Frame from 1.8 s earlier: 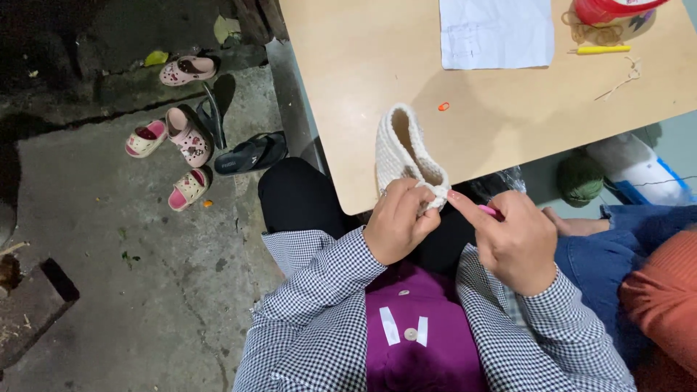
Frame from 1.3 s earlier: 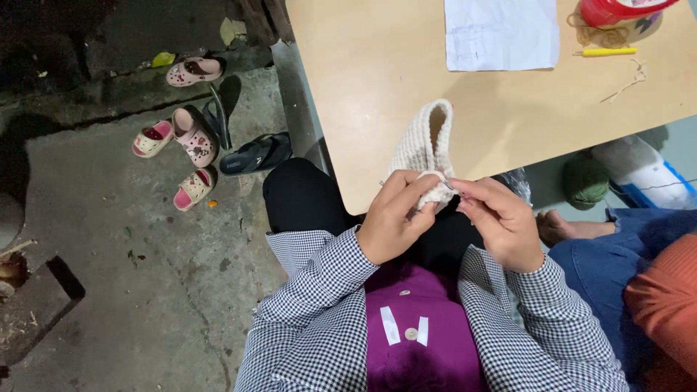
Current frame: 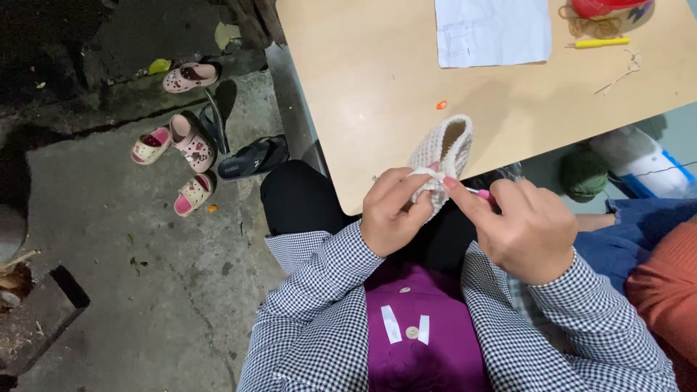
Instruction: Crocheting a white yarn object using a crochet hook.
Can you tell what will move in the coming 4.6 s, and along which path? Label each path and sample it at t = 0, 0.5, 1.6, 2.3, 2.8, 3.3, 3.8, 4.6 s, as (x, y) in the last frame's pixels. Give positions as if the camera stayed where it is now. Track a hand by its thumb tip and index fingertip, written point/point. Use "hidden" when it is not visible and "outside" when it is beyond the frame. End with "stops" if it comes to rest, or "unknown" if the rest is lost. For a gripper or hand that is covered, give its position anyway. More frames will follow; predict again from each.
white crocheted bootie: (442, 158) (438, 151) (439, 149) (444, 154) (456, 155) (451, 156) (459, 159) (436, 195)
pink-handled crochet hook: (479, 194) (478, 198) hidden hidden (493, 195) (475, 185) (477, 193) (462, 219)
white yarn strands: (425, 172) (428, 180) (429, 168) (424, 160) (439, 164) (438, 164) (434, 168) (404, 180)
left hand: (424, 189)/(429, 176) (431, 185)/(439, 183) (434, 185)/(431, 170) (431, 185)/(426, 162) (432, 188)/(442, 171) (448, 191)/(444, 175) (457, 203)/(445, 181) (382, 178)/(386, 177)
right hand: (487, 190)/(445, 178) (477, 202)/(451, 182) (449, 192)/(449, 179) (458, 190)/(450, 176) (502, 191)/(458, 179) (476, 191)/(462, 167) (476, 200)/(462, 177) (480, 218)/(457, 209)

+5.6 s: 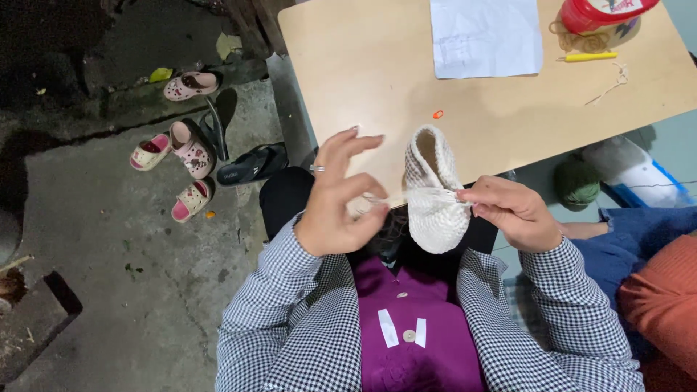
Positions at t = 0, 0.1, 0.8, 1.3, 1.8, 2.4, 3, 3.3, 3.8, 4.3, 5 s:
white crocheted bootie: (435, 191) (435, 191) (438, 191) (439, 203) (442, 199) (437, 200) (459, 186) (473, 179) (465, 184) (455, 207) (444, 195)
pink-handled crochet hook: (477, 203) (472, 203) (474, 211) (475, 209) (476, 206) (486, 201) (518, 184) (545, 159) (527, 171) (499, 191) (490, 187)
white yarn strands: (381, 200) (389, 204) (444, 202) (441, 211) (449, 204) (455, 199) (352, 192) (305, 208) (311, 213) (310, 215) (421, 203)
left hand: (386, 204)/(380, 198) (409, 204)/(405, 200) (441, 212)/(455, 196) (433, 202)/(445, 198) (420, 213)/(448, 217) (417, 197)/(449, 193) (309, 178)/(322, 172) (209, 197)/(213, 187) (268, 201)/(263, 188) (449, 211)/(467, 190) (424, 180)/(423, 184)
right hand: (476, 207)/(461, 195) (476, 209)/(460, 197) (479, 214)/(464, 206) (482, 226)/(466, 222) (483, 209)/(466, 201) (462, 212)/(456, 191) (511, 199)/(505, 183) (537, 174)/(529, 164) (521, 186)/(512, 171) (481, 213)/(470, 200) (476, 207)/(464, 190)

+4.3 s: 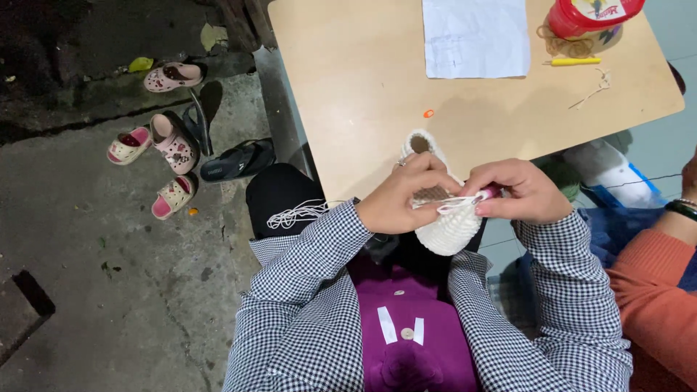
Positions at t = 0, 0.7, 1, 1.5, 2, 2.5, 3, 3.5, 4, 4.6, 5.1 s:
white crocheted bootie: (446, 207) (435, 195) (432, 193) (432, 195) (438, 184) (439, 187) (432, 202) (424, 219) (417, 213) (426, 198) (425, 196)
pink-handled crochet hook: (490, 192) (480, 187) (477, 186) (476, 193) (480, 186) (482, 183) (474, 202) (460, 204) (456, 193) (451, 177) (452, 180)
white yarn strands: (300, 215) (412, 203) (287, 217) (411, 189) (301, 215) (303, 216) (296, 217) (453, 188) (453, 178) (304, 216) (303, 215)
left hand: (440, 211)/(458, 190) (417, 180)/(416, 183) (426, 187)/(438, 186) (419, 182)/(419, 179) (436, 205)/(434, 193) (442, 211)/(437, 206) (428, 212)/(409, 212) (450, 178)/(455, 194) (445, 175)/(470, 185) (430, 194)/(430, 179) (419, 184)/(417, 181)
right hand: (472, 213)/(461, 200) (466, 207)/(455, 190) (464, 200)/(451, 178) (461, 215)/(452, 193) (463, 204)/(457, 177) (468, 200)/(467, 172) (446, 227)/(447, 198) (446, 221)/(443, 201) (448, 205)/(435, 203) (458, 180)/(439, 170) (458, 186)/(438, 173)

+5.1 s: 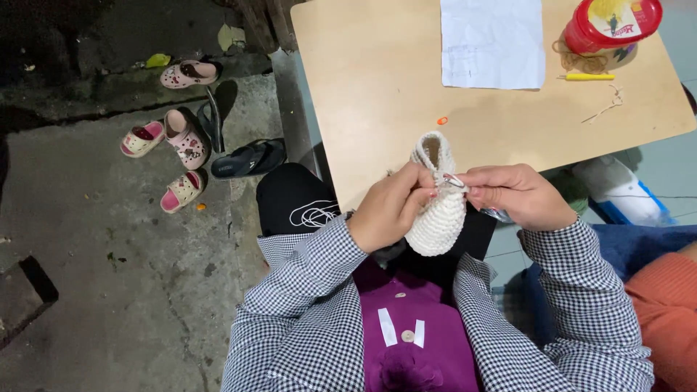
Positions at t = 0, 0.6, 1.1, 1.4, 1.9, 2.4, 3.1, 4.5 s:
white crocheted bootie: (438, 201) (438, 207) (435, 212) (439, 206) (446, 183) (466, 180) (445, 174) (411, 250)
pink-handled crochet hook: (466, 187) (460, 192) (460, 201) (470, 197) (469, 199) (480, 204) (453, 198) (479, 217)
white yarn strands: (314, 215) (438, 189) (454, 189) (463, 191) (319, 215) (321, 214) (318, 213) (439, 191)
left hand: (432, 190)/(430, 187) (442, 192)/(441, 181) (449, 178)/(445, 191) (452, 195)/(462, 192) (453, 215)/(450, 174) (466, 211)/(466, 176) (447, 203)/(438, 155) (434, 227)/(437, 215)
right hand: (471, 193)/(453, 179) (470, 198)/(450, 187) (469, 205)/(446, 187) (479, 200)/(457, 181) (469, 208)/(453, 184) (474, 208)/(484, 170) (456, 203)/(472, 185) (504, 226)/(485, 217)

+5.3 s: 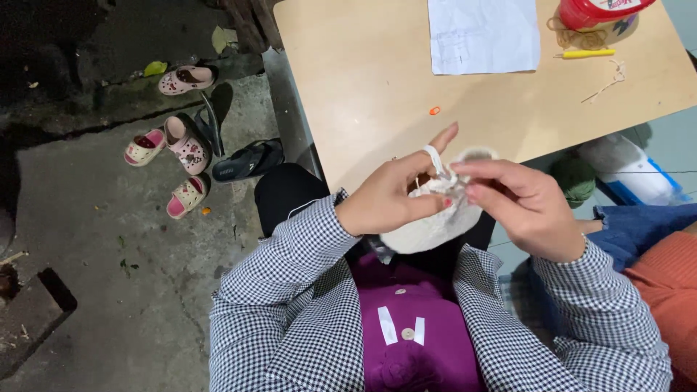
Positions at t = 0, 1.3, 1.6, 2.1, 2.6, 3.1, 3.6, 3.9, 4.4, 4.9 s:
white crocheted bootie: (432, 218) (417, 174) (413, 174) (408, 163) (401, 154) (394, 152) (401, 150) (400, 150) (415, 159) (418, 163)
pink-handled crochet hook: (468, 187) (460, 183) (460, 183) (455, 189) (496, 191) (496, 190) (496, 193) (485, 190) (468, 186) (467, 187)
white yarn strands: (435, 159) (427, 172) (426, 170) (429, 168) (436, 167) (445, 164) (447, 157) (442, 151) (438, 156) (431, 161)
left hand: (446, 203)/(447, 188) (442, 183)/(446, 154) (448, 207)/(439, 140) (440, 203)/(434, 185) (445, 186)/(437, 182) (452, 177)/(458, 159) (455, 181)/(455, 170) (457, 184)/(447, 175) (458, 199)/(452, 178) (450, 182)/(449, 129)
right hand: (470, 192)/(457, 168) (466, 190)/(457, 174) (470, 189)/(462, 170) (469, 194)/(454, 183) (506, 185)/(459, 177) (498, 187)/(463, 168) (492, 194)/(465, 173) (483, 192)/(457, 172) (476, 194)/(469, 168) (468, 181)/(467, 157)

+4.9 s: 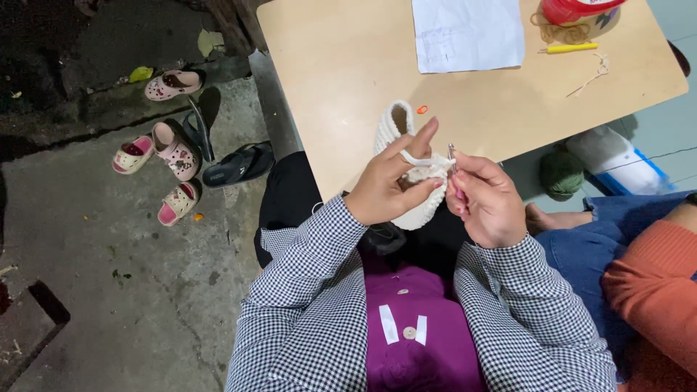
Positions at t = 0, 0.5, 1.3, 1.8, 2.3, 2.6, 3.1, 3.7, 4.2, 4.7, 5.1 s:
white crocheted bootie: (406, 163) (405, 174) (419, 191) (415, 191) (412, 186) (400, 177) (387, 146) (371, 141) (378, 143) stops
pink-handled crochet hook: (456, 185) (444, 173) (469, 179) (465, 175) (464, 165) (453, 161) (459, 164) (445, 169) (441, 175) (444, 174) (473, 180)
white yarn strands: (418, 161) (405, 156) (433, 149) (433, 141) (432, 135) (413, 125) (424, 153) (416, 158) (417, 144) stops
left hand: (438, 181)/(435, 129) (434, 182)/(430, 119) (433, 173)/(432, 171) (435, 164)/(435, 158) (424, 152)/(436, 118) (426, 164)/(431, 147) (444, 181)/(443, 117) (427, 175)/(447, 132) (417, 182)/(421, 167) (425, 191)/(414, 168) (423, 182)/(403, 167)
right hand: (457, 180)/(455, 155) (446, 181)/(441, 158) (438, 203)/(449, 181) (434, 197)/(449, 176) (438, 188)/(452, 170) (450, 170)/(459, 141) (454, 175)/(467, 157) (448, 166)/(454, 153) (443, 175)/(445, 165) (451, 178)/(440, 168) (485, 175)/(441, 170)

